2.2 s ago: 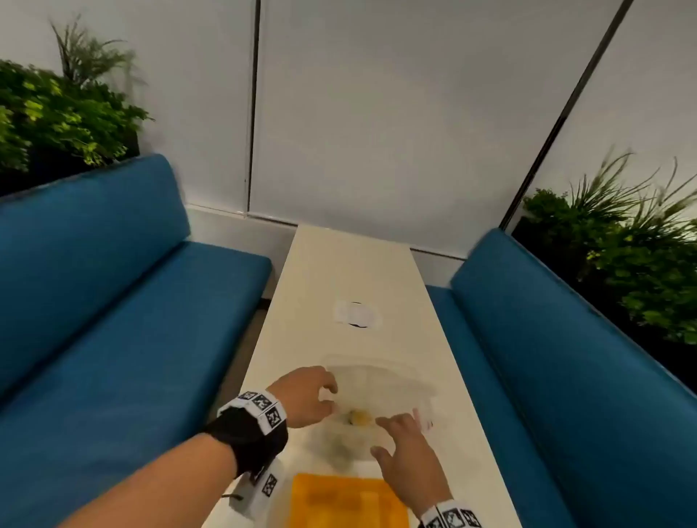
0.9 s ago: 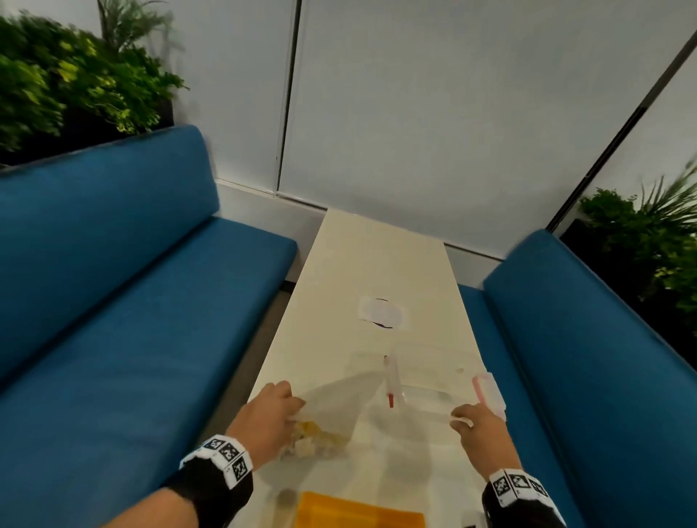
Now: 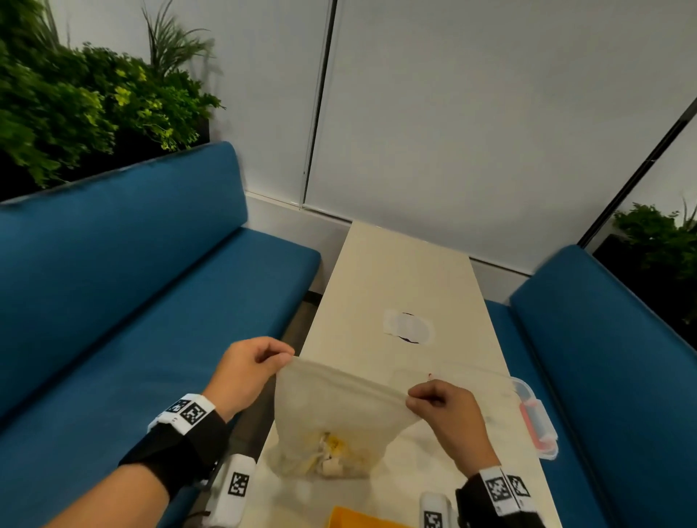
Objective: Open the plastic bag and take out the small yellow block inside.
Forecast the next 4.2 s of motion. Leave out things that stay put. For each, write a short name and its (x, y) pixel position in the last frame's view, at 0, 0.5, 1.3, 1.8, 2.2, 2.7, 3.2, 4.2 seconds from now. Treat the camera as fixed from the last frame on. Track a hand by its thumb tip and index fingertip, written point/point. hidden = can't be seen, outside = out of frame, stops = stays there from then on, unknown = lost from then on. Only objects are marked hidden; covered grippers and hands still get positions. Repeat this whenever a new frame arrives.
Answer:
translucent plastic bag: (332, 425) (325, 431) (335, 441) (323, 443) (324, 415) (324, 412) (319, 451) (316, 450)
left hand: (286, 356)/(292, 356) (279, 364)/(280, 366) (275, 378)/(279, 378) (303, 384)/(293, 374) (303, 323)/(290, 337) (281, 398)/(272, 419) (302, 455)/(318, 457) (301, 458)/(292, 429)
right hand: (409, 403)/(410, 398) (371, 385)/(373, 373) (428, 415)/(423, 419) (374, 419)/(387, 420) (387, 391)/(389, 403) (385, 444)/(384, 445) (383, 450)/(381, 447) (373, 420)/(366, 438)

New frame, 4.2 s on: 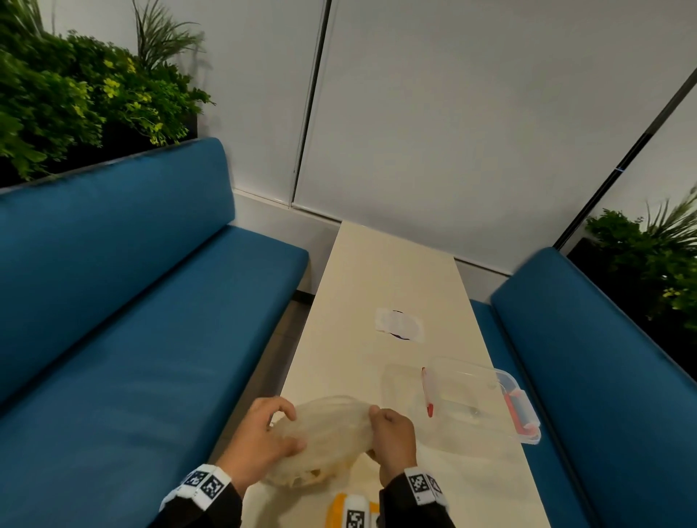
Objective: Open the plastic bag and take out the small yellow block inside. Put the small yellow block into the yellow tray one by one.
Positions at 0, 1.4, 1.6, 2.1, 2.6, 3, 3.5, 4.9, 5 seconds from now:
translucent plastic bag: (321, 440) (324, 423) (325, 421) (325, 427) (329, 426) (315, 428) (324, 423) (326, 417) (326, 417)
bunch of small yellow and white packets: hidden hidden hidden hidden hidden hidden hidden (333, 444) (325, 462)
left hand: (307, 448)/(298, 421) (323, 441)/(340, 420) (330, 435)/(340, 408) (341, 435)/(333, 419) (328, 458)/(344, 449) (347, 437)/(354, 415) (350, 430)/(354, 424) (329, 428)/(340, 417) (321, 444)/(331, 425)
right hand: (373, 411)/(367, 428) (368, 435)/(356, 391) (368, 435)/(356, 390) (371, 443)/(357, 398) (371, 446)/(359, 404) (368, 448)/(354, 403) (374, 440)/(363, 397) (339, 464)/(346, 410) (332, 481)/(335, 428)

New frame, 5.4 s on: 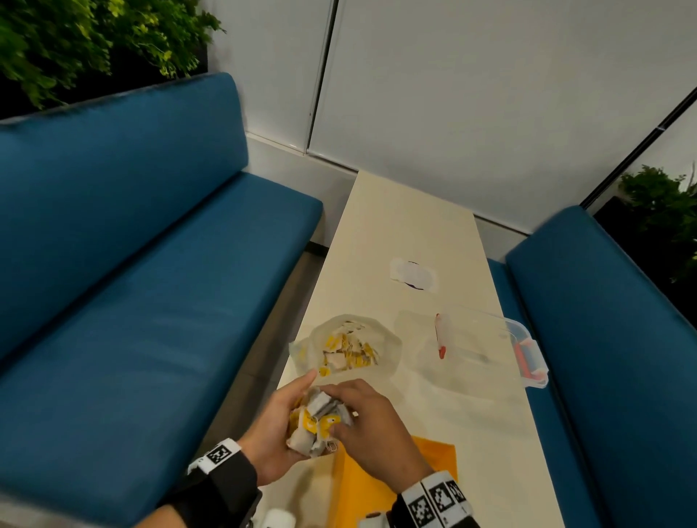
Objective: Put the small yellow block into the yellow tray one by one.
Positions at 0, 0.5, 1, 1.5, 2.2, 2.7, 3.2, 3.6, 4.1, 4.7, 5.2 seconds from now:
bunch of small yellow and white packets: (317, 422) (309, 434) (309, 444) (304, 440) (283, 456) (314, 493) (316, 502) (312, 509) (307, 475) (307, 452) (307, 448)
small yellow and white packet: hidden hidden (324, 439) (326, 434) (358, 437) (366, 441) (354, 430) stops
left hand: (322, 373)/(348, 401) (318, 395)/(336, 417) (319, 403)/(337, 423) (311, 399)/(324, 408) (297, 416)/(305, 427) (340, 456)/(355, 468) (342, 466)/(352, 476) (339, 471)/(352, 479) (325, 431)/(332, 457) (318, 412)/(334, 434) (315, 407)/(333, 427)
right hand: (331, 424)/(317, 384) (322, 430)/(319, 385) (335, 427)/(323, 421) (329, 434)/(332, 425) (369, 424)/(362, 423) (378, 431)/(365, 432) (356, 425)/(356, 425) (355, 420)/(358, 423) (357, 424)/(350, 418) (336, 457)/(327, 443) (344, 463)/(337, 445)

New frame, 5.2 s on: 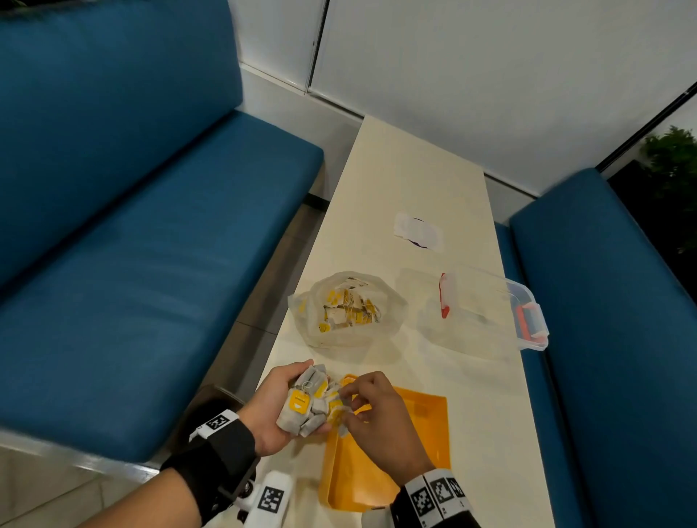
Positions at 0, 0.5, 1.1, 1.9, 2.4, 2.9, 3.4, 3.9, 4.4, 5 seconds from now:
bunch of small yellow and white packets: (307, 401) (308, 399) (303, 400) (305, 418) (304, 411) (299, 409) (302, 403) (298, 397) (295, 401) (296, 409)
small yellow and white packet: (342, 415) (350, 412) (355, 404) (351, 397) hidden hidden hidden (350, 395) stops
small yellow and white packet: hidden (334, 403) (324, 406) (327, 421) (328, 415) (330, 415) (337, 416) (352, 411) (356, 405) (360, 420)
left hand: (316, 362)/(334, 381) (313, 361)/(329, 378) (303, 364)/(319, 385) (309, 380)/(327, 404) (310, 373)/(327, 395) (309, 370)/(325, 392) (310, 366)/(325, 386) (300, 360)/(314, 376) (299, 365)/(313, 381) (300, 372)/(310, 390)
right hand: (344, 415)/(337, 399) (350, 415)/(350, 411) (363, 410)/(361, 411) (356, 394)/(357, 392) (351, 398)/(346, 383) (333, 415)/(322, 394) (339, 420)/(334, 412) (353, 414)/(358, 416) (370, 405)/(366, 405) (374, 414)/(369, 414)

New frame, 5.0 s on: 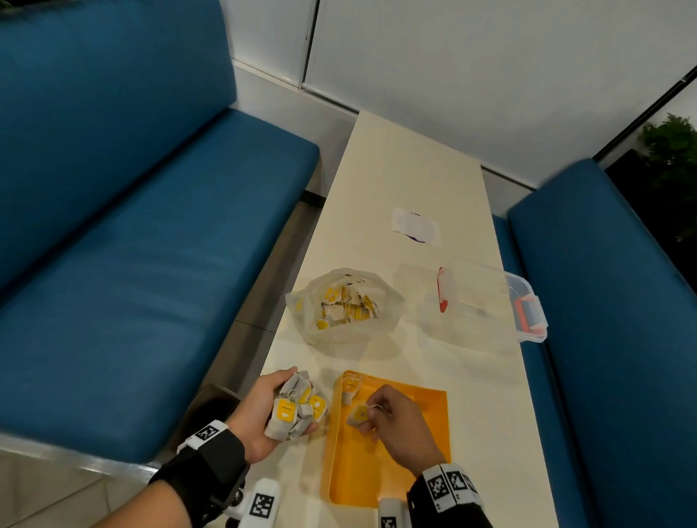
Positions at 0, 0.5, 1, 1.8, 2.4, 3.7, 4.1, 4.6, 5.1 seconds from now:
bunch of small yellow and white packets: (295, 406) (303, 423) (302, 426) (300, 409) (295, 412) (286, 402) (310, 423) stops
small yellow and white packet: (359, 416) (350, 406) (347, 406) hidden hidden (346, 405) stops
small yellow and white packet: (318, 405) (325, 423) (324, 426) (331, 410) (335, 419) (365, 414) (353, 407) (349, 404) (348, 410)
small yellow and white packet: hidden hidden hidden hidden hidden (278, 408) (302, 428) stops
left hand: (298, 370)/(309, 387) (309, 384)/(317, 406) (309, 386)/(319, 414) (313, 369)/(329, 394) (312, 370)/(319, 404) (296, 364)/(314, 380) (328, 382)/(353, 411) stops
right hand: (374, 410)/(369, 410) (355, 401)/(357, 400) (346, 392)/(351, 399) (335, 411)/(322, 394) (332, 421)/(318, 408) (372, 413)/(374, 407) (358, 420)/(359, 409) (352, 411)/(355, 406) (355, 409)/(353, 403)

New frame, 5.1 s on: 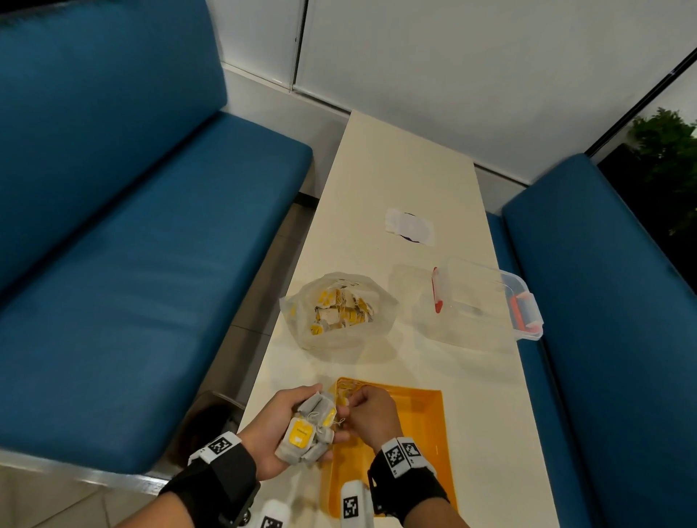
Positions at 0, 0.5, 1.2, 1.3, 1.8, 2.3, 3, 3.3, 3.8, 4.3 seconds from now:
bunch of small yellow and white packets: (307, 429) (296, 408) (281, 395) (280, 395) (281, 402) (296, 407) (315, 409) (315, 410) (312, 407) (310, 391)
small yellow and white packet: (300, 434) (294, 415) (277, 423) (275, 421) (352, 400) (359, 435) (346, 430) stops
left hand: (325, 386)/(347, 413) (309, 364)/(327, 388) (287, 358)/(302, 381) (285, 358)/(296, 383) (278, 364)/(297, 380) (294, 368)/(322, 389) (316, 367)/(336, 388) (318, 369)/(339, 391) (312, 366)/(338, 390) (304, 353)/(331, 368)
right hand: (351, 414)/(349, 408) (296, 415)/(291, 393) (284, 412)/(281, 406) (287, 409)/(281, 406) (361, 395)/(365, 399) (369, 431)/(367, 429) (356, 426)/(345, 420) (352, 431)/(349, 416) (356, 400)/(357, 397) (310, 400)/(297, 376)

